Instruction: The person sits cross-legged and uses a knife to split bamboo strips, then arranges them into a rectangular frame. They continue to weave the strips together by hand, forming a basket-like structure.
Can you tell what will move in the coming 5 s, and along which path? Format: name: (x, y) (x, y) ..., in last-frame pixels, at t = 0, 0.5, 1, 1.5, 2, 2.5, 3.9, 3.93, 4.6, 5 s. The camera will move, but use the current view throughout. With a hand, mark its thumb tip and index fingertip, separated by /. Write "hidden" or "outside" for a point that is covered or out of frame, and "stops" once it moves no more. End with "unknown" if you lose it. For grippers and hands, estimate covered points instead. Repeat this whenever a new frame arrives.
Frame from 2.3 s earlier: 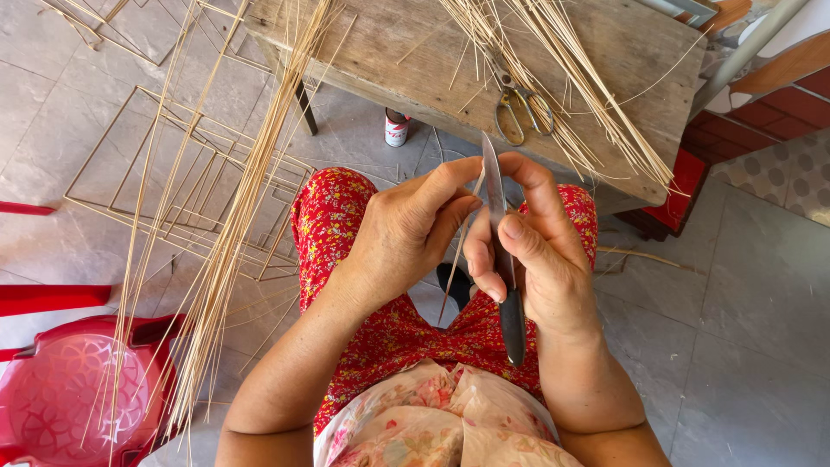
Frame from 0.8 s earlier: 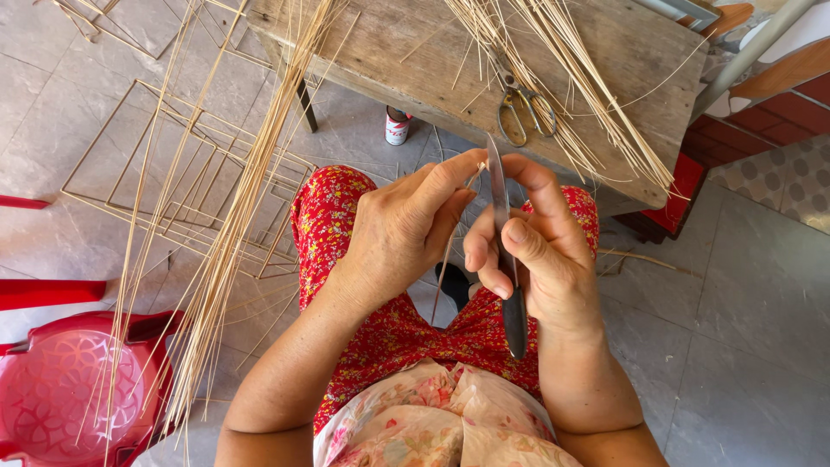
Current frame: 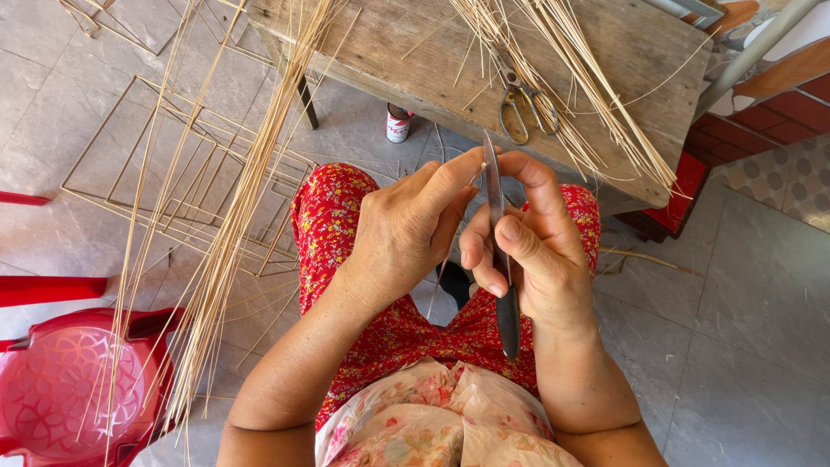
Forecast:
knife with black and red handle: (501, 249) (493, 247) (492, 247) (498, 242) (511, 235) (491, 235) (476, 257) (478, 255) (464, 267) (460, 281)
bamboo strip with split end: (449, 240) (455, 185) (457, 178) (472, 158) (497, 142) (490, 115) (446, 120) (449, 120) (430, 120) (418, 108)
left hand: (469, 196)/(479, 147) (463, 185)/(465, 156) (470, 183)/(476, 158) (473, 176)/(482, 148) (470, 194)/(483, 157) (471, 157)/(463, 100) (447, 60)/(454, 56) (452, 82)/(458, 72) (433, 72)/(444, 73) (389, 36)/(409, 48)
right hand: (511, 220)/(497, 162) (502, 212)/(485, 154) (502, 206)/(479, 151) (504, 198)/(480, 146) (522, 188)/(500, 140) (488, 189)/(470, 152) (452, 202)/(439, 186) (455, 199)/(442, 184) (439, 221)/(428, 210) (438, 240)/(429, 233)

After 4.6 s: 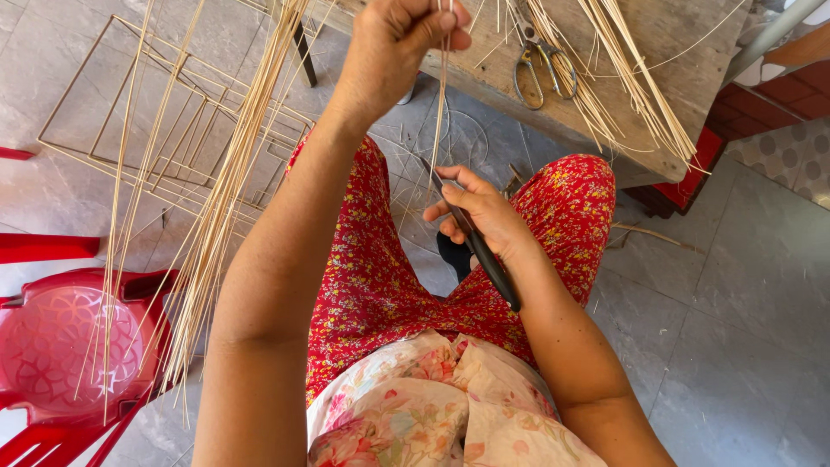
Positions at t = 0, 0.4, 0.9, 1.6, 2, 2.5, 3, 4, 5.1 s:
knife with black and red handle: (472, 235) (465, 248) (489, 211) (477, 215) (478, 215) (470, 95) (459, 16) (463, 21) (440, 9)
metal scissors: (537, 51) (537, 51) (537, 51) (537, 51) (537, 51) (537, 51) (537, 51) (537, 51) (643, 54)
bamboo strip with split end: (444, 71) (431, 56) (407, 124) (200, 210) hidden hidden hidden hidden hidden
bundle of thicker bamboo strips: (629, 56) (629, 56) (629, 56) (629, 56) (629, 56) (629, 56) (629, 56) (664, 63) (667, 34)
left hand: (452, 12)/(463, 14) outside (405, 81)/(416, 72) (195, 199)/(192, 198) (207, 211)/(190, 207) (444, 53)/(435, 32) (448, 69)/(436, 37) (471, 65)/(469, 42) (445, 63)/(442, 40)
right hand: (447, 185)/(435, 173) (444, 205)/(435, 197) (483, 161)/(470, 154) (469, 166)/(456, 160) (468, 169)/(456, 161) (450, 64)/(456, 35) (439, 17)/outside (650, 83)/(670, 68) (614, 85)/(638, 69)

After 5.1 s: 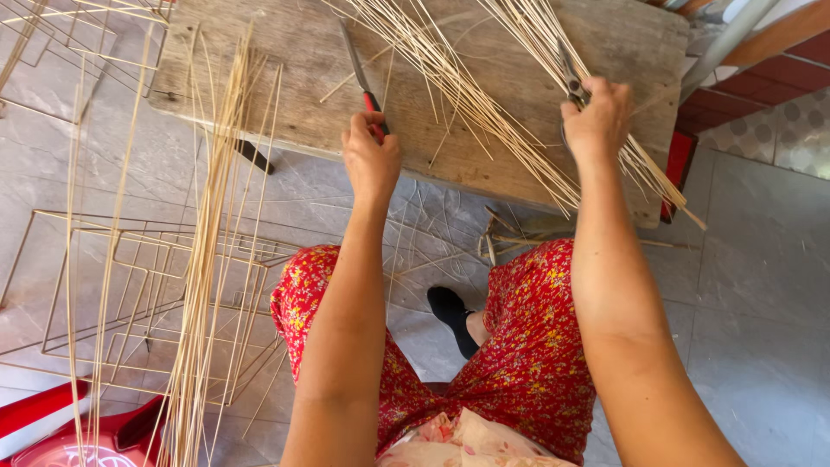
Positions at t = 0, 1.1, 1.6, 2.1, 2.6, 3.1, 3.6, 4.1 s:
knife with black and red handle: (366, 88) (355, 85) (354, 84) (352, 88) (354, 93) (327, 129) stops
metal scissors: (578, 96) (569, 116) stops
bundle of thin bamboo strips: (454, 84) (459, 71) (498, 69) (587, 83) (596, 58) (418, 165) (331, 174) (366, 184)
left hand: (385, 136)/(376, 115) (365, 132)/(361, 118) (362, 135)/(363, 120) (363, 112)/(360, 97) (366, 114)/(367, 101) (417, 167)/(440, 163) (348, 145)/(367, 153) (390, 183)/(401, 183)
right hand: (564, 106)/(584, 85) (482, 107)/(496, 98) (494, 115)/(508, 111) (574, 32)/(565, 40) (576, 14)/(547, 31) (417, 182)/(410, 196) (393, 283)/(389, 289) (485, 153)/(473, 137)

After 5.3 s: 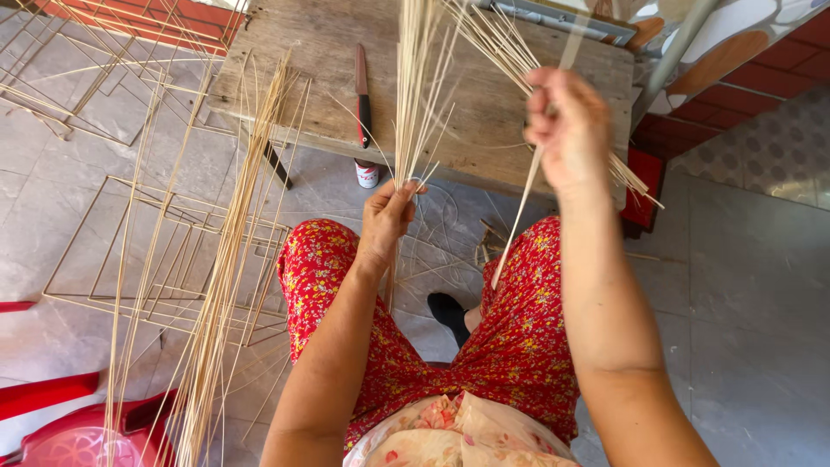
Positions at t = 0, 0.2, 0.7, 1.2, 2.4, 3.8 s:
bundle of thin bamboo strips: (403, 156) (381, 163) (384, 163) (293, 165) (348, 157) (391, 161)
single thin bamboo strip: (545, 132) (499, 130) (487, 155) hidden hidden hidden
small bunch of loose bamboo strips: hidden hidden hidden hidden (501, 119) (478, 144)
left hand: (408, 183)/(421, 191) (391, 180)/(404, 181) (392, 182)/(407, 184) (313, 172)/(331, 168) (354, 168)/(370, 162) (399, 179)/(410, 180)
right hand: (563, 81)/(541, 88) (501, 95)/(482, 101) (462, 158)/(470, 136) (403, 246)/(399, 252) (480, 179)/(474, 183) (449, 157)/(448, 167)

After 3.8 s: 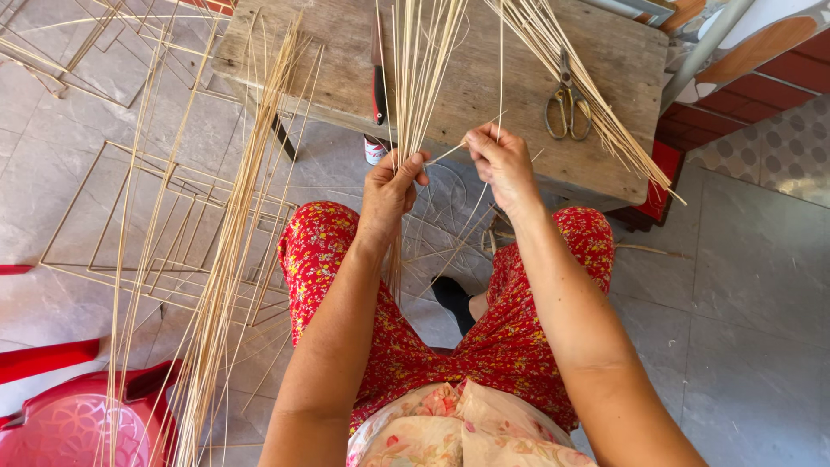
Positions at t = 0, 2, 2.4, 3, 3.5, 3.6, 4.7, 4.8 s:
bundle of thin bamboo strips: (407, 136) (362, 138) (368, 140) (386, 143) (408, 147) (411, 148) (400, 148) (399, 148)
small bunch of loose bamboo strips: (499, 123) (750, 111) (681, 164) (484, 157) (488, 119) (484, 117) (531, 128) (514, 134)
left hand: (415, 156)/(426, 157) (375, 148)/(381, 157) (377, 147)/(384, 157) (393, 156)/(404, 161) (416, 162)/(420, 164) (419, 164)/(422, 165) (409, 159)/(412, 164) (409, 159)/(412, 164)
right hand: (468, 135)/(466, 146) outside/(816, 93) (685, 127)/(691, 127) (475, 172)/(468, 165) (463, 114)/(458, 114) (455, 113)/(454, 113) (513, 114)/(507, 117) (491, 128)/(484, 130)

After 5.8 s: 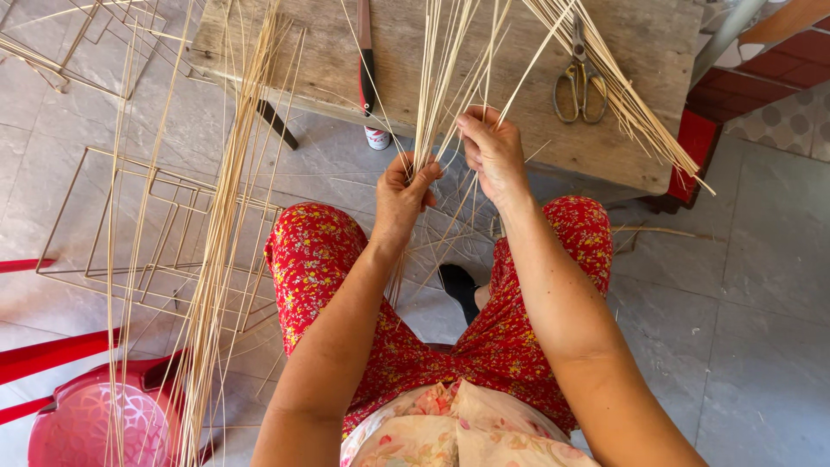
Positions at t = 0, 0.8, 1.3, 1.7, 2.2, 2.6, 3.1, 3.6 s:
bundle of thin bamboo strips: (423, 140) (360, 138) (360, 132) (369, 129) (370, 130) (369, 132) (376, 130) (405, 135)
small bunch of loose bamboo strips: (495, 119) (621, 101) (549, 20) (534, 42) (555, 29) (530, 32) (571, 30) hidden
left hand: (434, 166)/(434, 162) (374, 144)/(378, 144) (372, 140)/(377, 140) (381, 136)/(386, 136) (382, 136)/(387, 137) (380, 135)/(387, 138) (386, 138)/(392, 140) (416, 149)/(418, 153)
right hand: (463, 119)/(463, 118) (601, 82)/(598, 89) (522, 19)/(517, 12) (514, 29)/(503, 31) (533, 13)/(524, 17) (513, 30)/(509, 33) (545, 10)/(528, 19) (439, 104)/(435, 106)

